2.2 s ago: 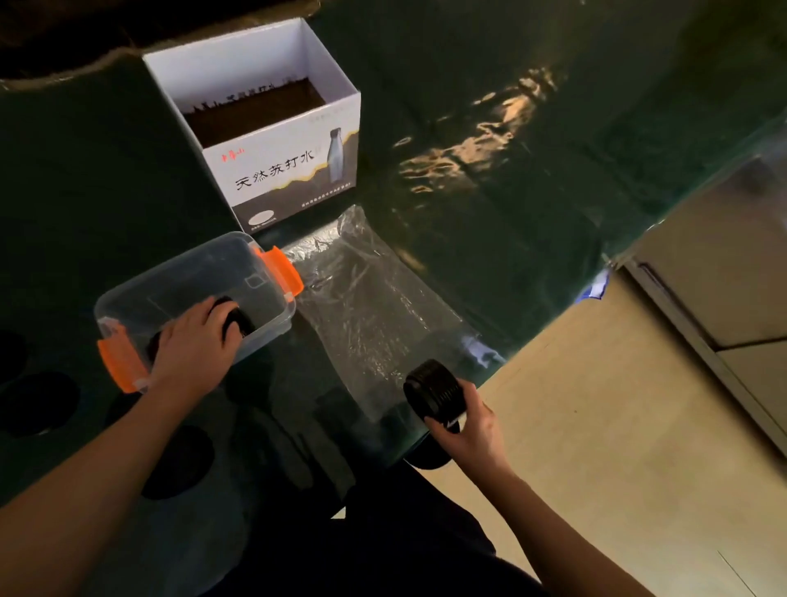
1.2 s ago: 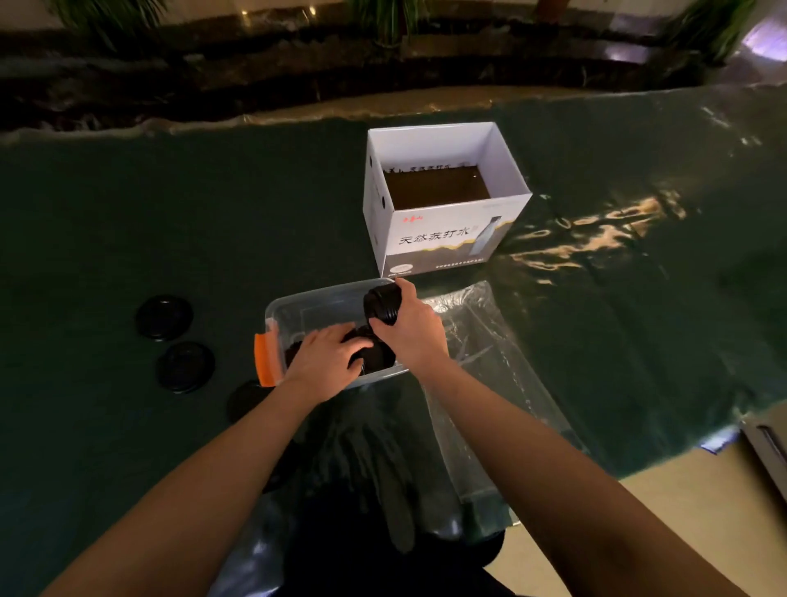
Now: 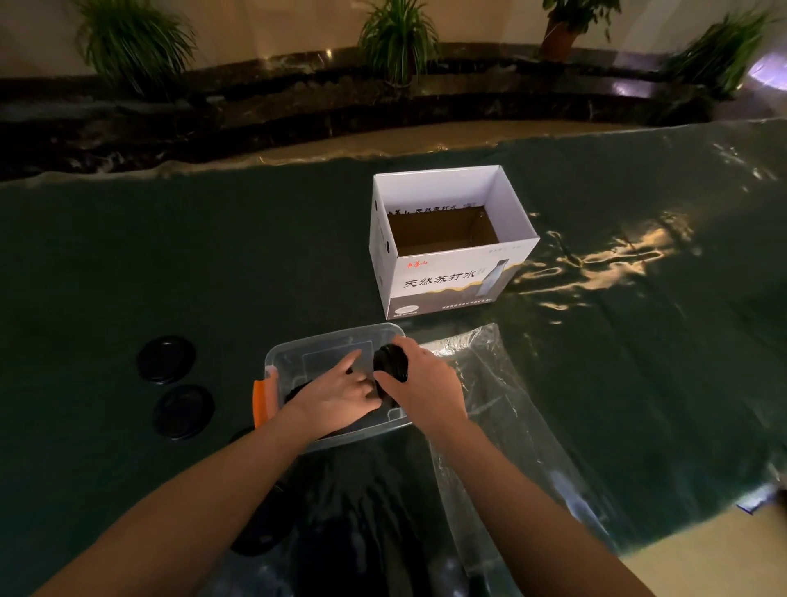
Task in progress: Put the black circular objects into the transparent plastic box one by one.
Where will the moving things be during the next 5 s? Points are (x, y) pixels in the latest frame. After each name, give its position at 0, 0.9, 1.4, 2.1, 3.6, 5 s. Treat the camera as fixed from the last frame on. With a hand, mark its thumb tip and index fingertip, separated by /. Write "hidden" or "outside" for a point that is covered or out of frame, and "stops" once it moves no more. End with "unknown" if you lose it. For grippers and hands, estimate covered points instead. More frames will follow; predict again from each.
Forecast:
stack of black lids: (390, 363) (373, 395) (370, 398) (367, 394) (379, 396) (379, 396)
left hand: (354, 398)/(378, 388) (366, 414)/(356, 370) (366, 412)/(360, 373) (381, 417)/(379, 381) (386, 442)/(392, 392) (185, 368)/(164, 332)
right hand: (378, 369)/(392, 341) (368, 380)/(369, 377) (361, 387)/(369, 378) (365, 359)/(361, 374) (407, 352)/(405, 345) (334, 361)/(327, 359)

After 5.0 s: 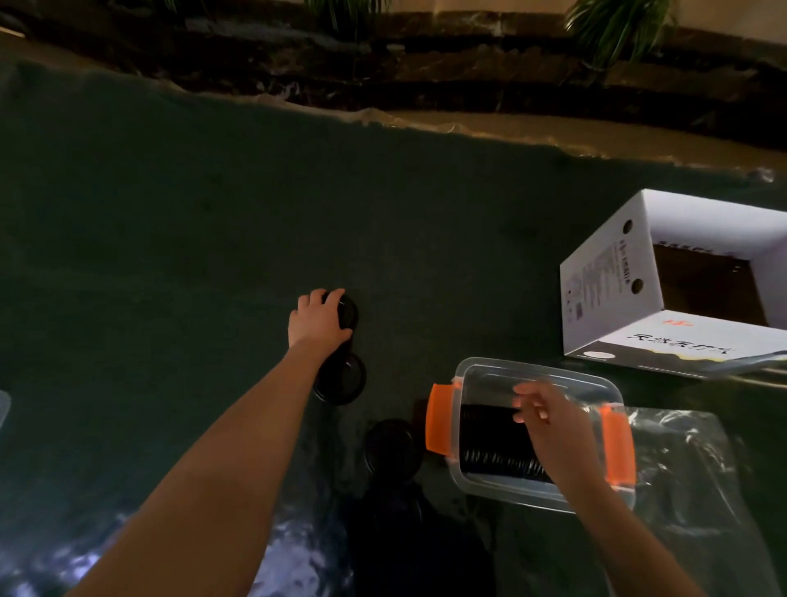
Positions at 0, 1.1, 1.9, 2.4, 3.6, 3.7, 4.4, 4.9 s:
black round lid: (338, 314) (342, 374) (382, 462) (295, 508) (324, 542) (320, 540) (284, 534) (323, 530)
black round lid: (339, 378) (345, 381) (386, 464) (295, 506) hidden hidden hidden hidden
black round lid: (392, 449) (392, 449) hidden hidden (335, 506) (329, 507) (289, 508) (325, 500)
black round lid: (393, 510) (393, 510) hidden hidden hidden hidden (378, 531) (388, 482)
left hand: (347, 331)/(337, 288) (354, 407)/(346, 348) (380, 469)/(399, 443) (277, 507)/(318, 472) (303, 497)/(370, 467) (296, 505)/(349, 457) (254, 504)/(311, 464) (319, 501)/(354, 458)
right hand: (527, 397)/(515, 390) (511, 397)/(503, 386) (414, 472)/(399, 449) (375, 466)/(371, 426) (349, 572)/(356, 543) (350, 559)/(351, 526) (383, 563)/(358, 499) (362, 535)/(377, 442)

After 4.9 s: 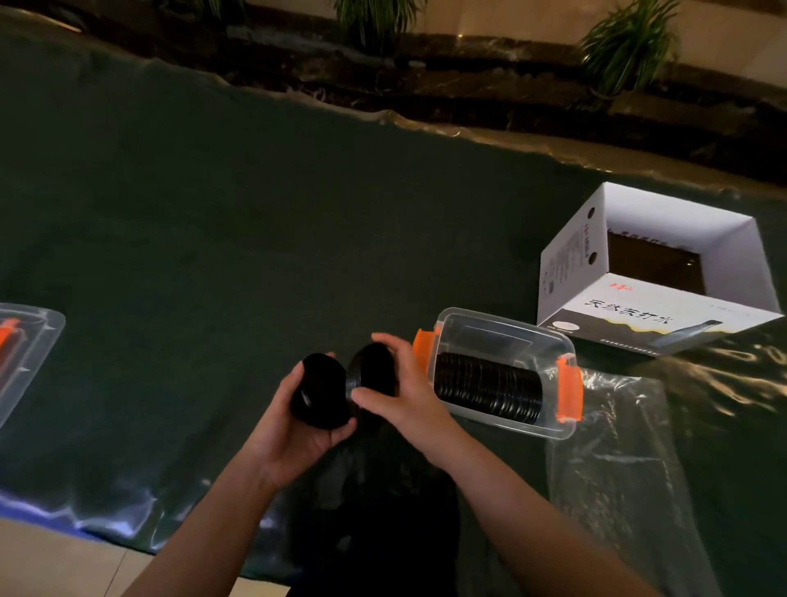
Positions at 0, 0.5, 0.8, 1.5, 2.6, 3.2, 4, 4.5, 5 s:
stack of black lids: (526, 395) (526, 395) (526, 395) (526, 395) (526, 395) (533, 398) (544, 404) (553, 393) (587, 398)
black round lid: (321, 391) (445, 417) (529, 412) (606, 422) (595, 422) (596, 409) (633, 378) (579, 399) (579, 398)
black round lid: (373, 374) (408, 402) (438, 390) (503, 386) (475, 391) (500, 393) hidden hidden hidden
left hand: (320, 363)/(348, 358) (403, 358)/(439, 383) (436, 359)/(471, 378) (482, 395)/(472, 362) (497, 434)/(467, 348) (523, 431)/(501, 342) (520, 401)/(537, 388) (514, 402)/(528, 364) (514, 399)/(536, 374)
right hand: (350, 397)/(366, 340) (397, 423)/(399, 351) (433, 393)/(436, 341) (522, 371)/(521, 383) (500, 377)/(474, 373) (506, 398)/(508, 377) (552, 370)/(565, 355) (537, 384)/(523, 371) (532, 349)/(511, 367)

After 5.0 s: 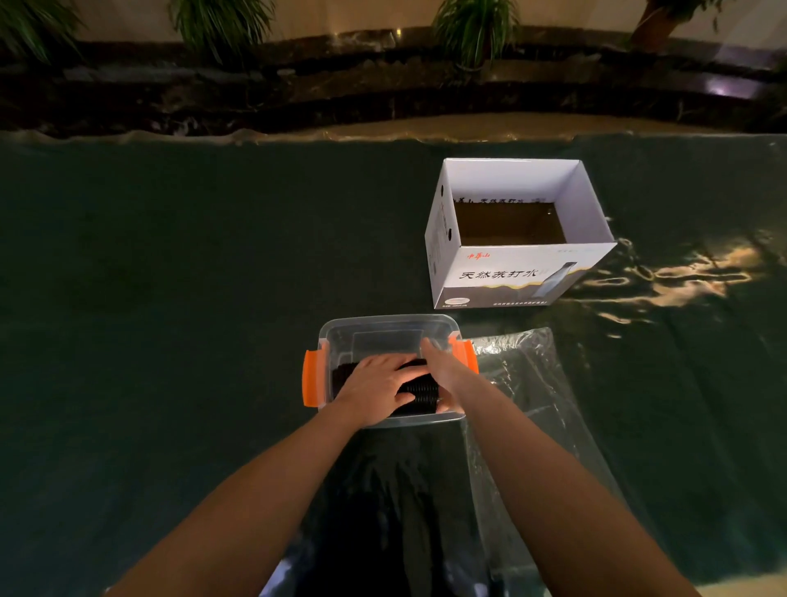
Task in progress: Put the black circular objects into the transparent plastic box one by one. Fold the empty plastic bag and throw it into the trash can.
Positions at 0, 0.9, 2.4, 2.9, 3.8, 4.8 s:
black round lid: (429, 388) (456, 391) (456, 391) (456, 391) hidden hidden
clear plastic box with orange latches: (390, 369) (392, 370) (341, 373) (341, 372) (345, 393) (345, 393)
clear plastic bag: (539, 443) (539, 443) (527, 443) (525, 439) (481, 547) outside
left hand: (415, 392)/(430, 360) (414, 390)/(418, 358) (330, 439)/(340, 413) (325, 455)/(338, 416) (316, 420)/(325, 410) (212, 424)/(227, 422)
right hand: (421, 338)/(411, 359) (457, 354)/(447, 343) (548, 328)/(548, 344) (544, 340)/(544, 323) (550, 386)/(560, 366) (612, 471)/(606, 481)

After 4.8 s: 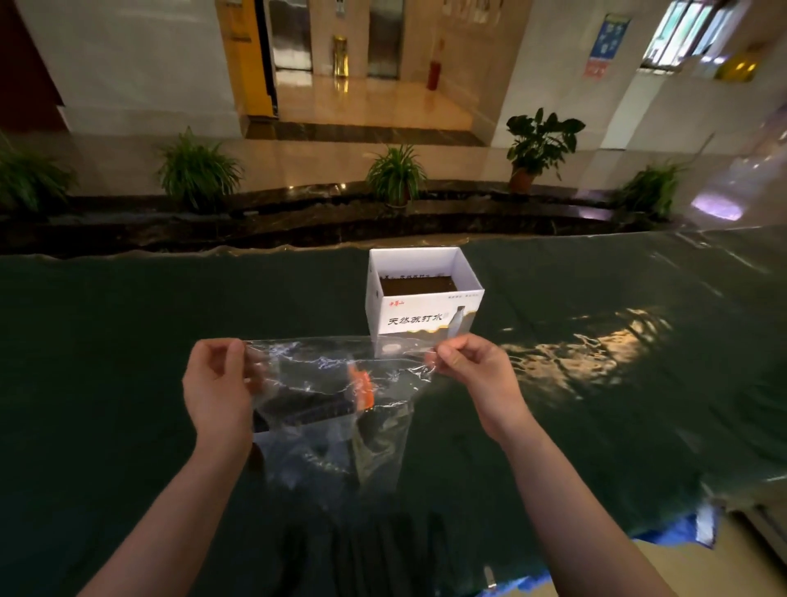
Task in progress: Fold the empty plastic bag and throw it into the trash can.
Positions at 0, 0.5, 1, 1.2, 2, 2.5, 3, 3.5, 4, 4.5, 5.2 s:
clear plastic bag: (338, 412) (375, 426) (410, 457) (412, 457) (412, 431) (414, 394) (398, 412) (369, 412) (359, 413) (353, 402) (390, 349)
left hand: (235, 341)/(243, 340) (294, 334)/(306, 330) (353, 371)/(359, 366) (345, 393)/(356, 393) (317, 435)/(314, 398) (295, 401)/(308, 408) (376, 368)/(386, 357) (299, 337)/(278, 291) (355, 336)/(363, 337) (276, 320)/(289, 324) (288, 347)/(275, 325)
right hand: (440, 349)/(436, 352) (447, 329)/(450, 315) (388, 347)/(382, 344) (403, 336)/(398, 336) (491, 297)/(481, 302) (492, 295)/(484, 297) (410, 322)/(408, 311) (442, 349)/(443, 341) (400, 403)/(394, 371) (428, 383)/(428, 374) (452, 325)/(443, 318)

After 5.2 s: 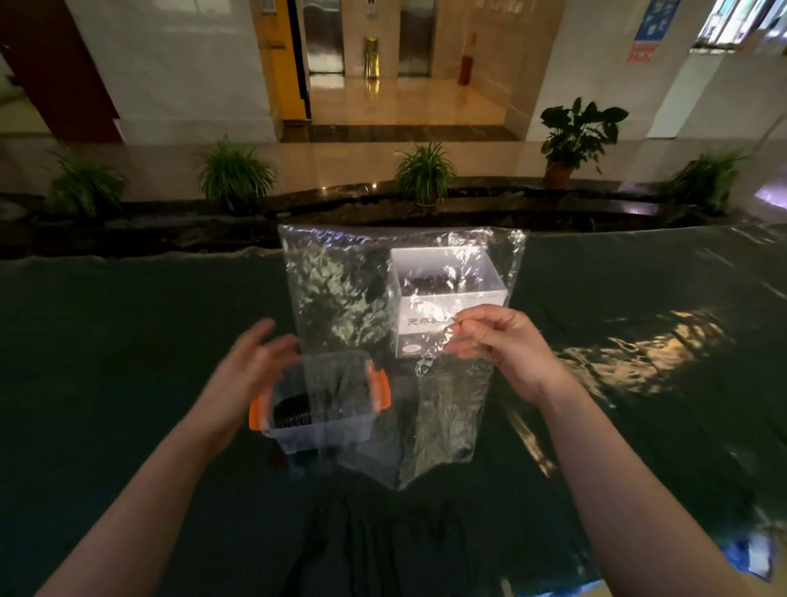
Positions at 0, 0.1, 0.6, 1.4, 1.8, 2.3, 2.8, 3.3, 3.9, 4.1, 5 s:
clear plastic bag: (396, 351) (399, 363) (389, 388) (385, 427) (383, 426) (387, 401) (377, 424) (382, 425) (379, 438) (384, 423) (378, 439)
left hand: (295, 347)/(287, 325) (326, 370)/(333, 359) (308, 360)/(321, 365) (289, 373)/(304, 378) (303, 377)/(311, 374) (332, 363)/(363, 387) (342, 426)/(350, 397) (326, 415)/(340, 393) (322, 396)/(329, 403) (332, 415)/(343, 410) (358, 429)/(366, 416)
right hand: (462, 327)/(454, 320) (466, 326)/(457, 318) (456, 357)/(447, 366) (459, 371)/(462, 374) (457, 362)/(449, 354) (362, 429)/(335, 429) (407, 389)/(406, 379) (414, 401)/(408, 389) (427, 402)/(427, 412) (432, 390)/(425, 396) (390, 411)/(381, 397)

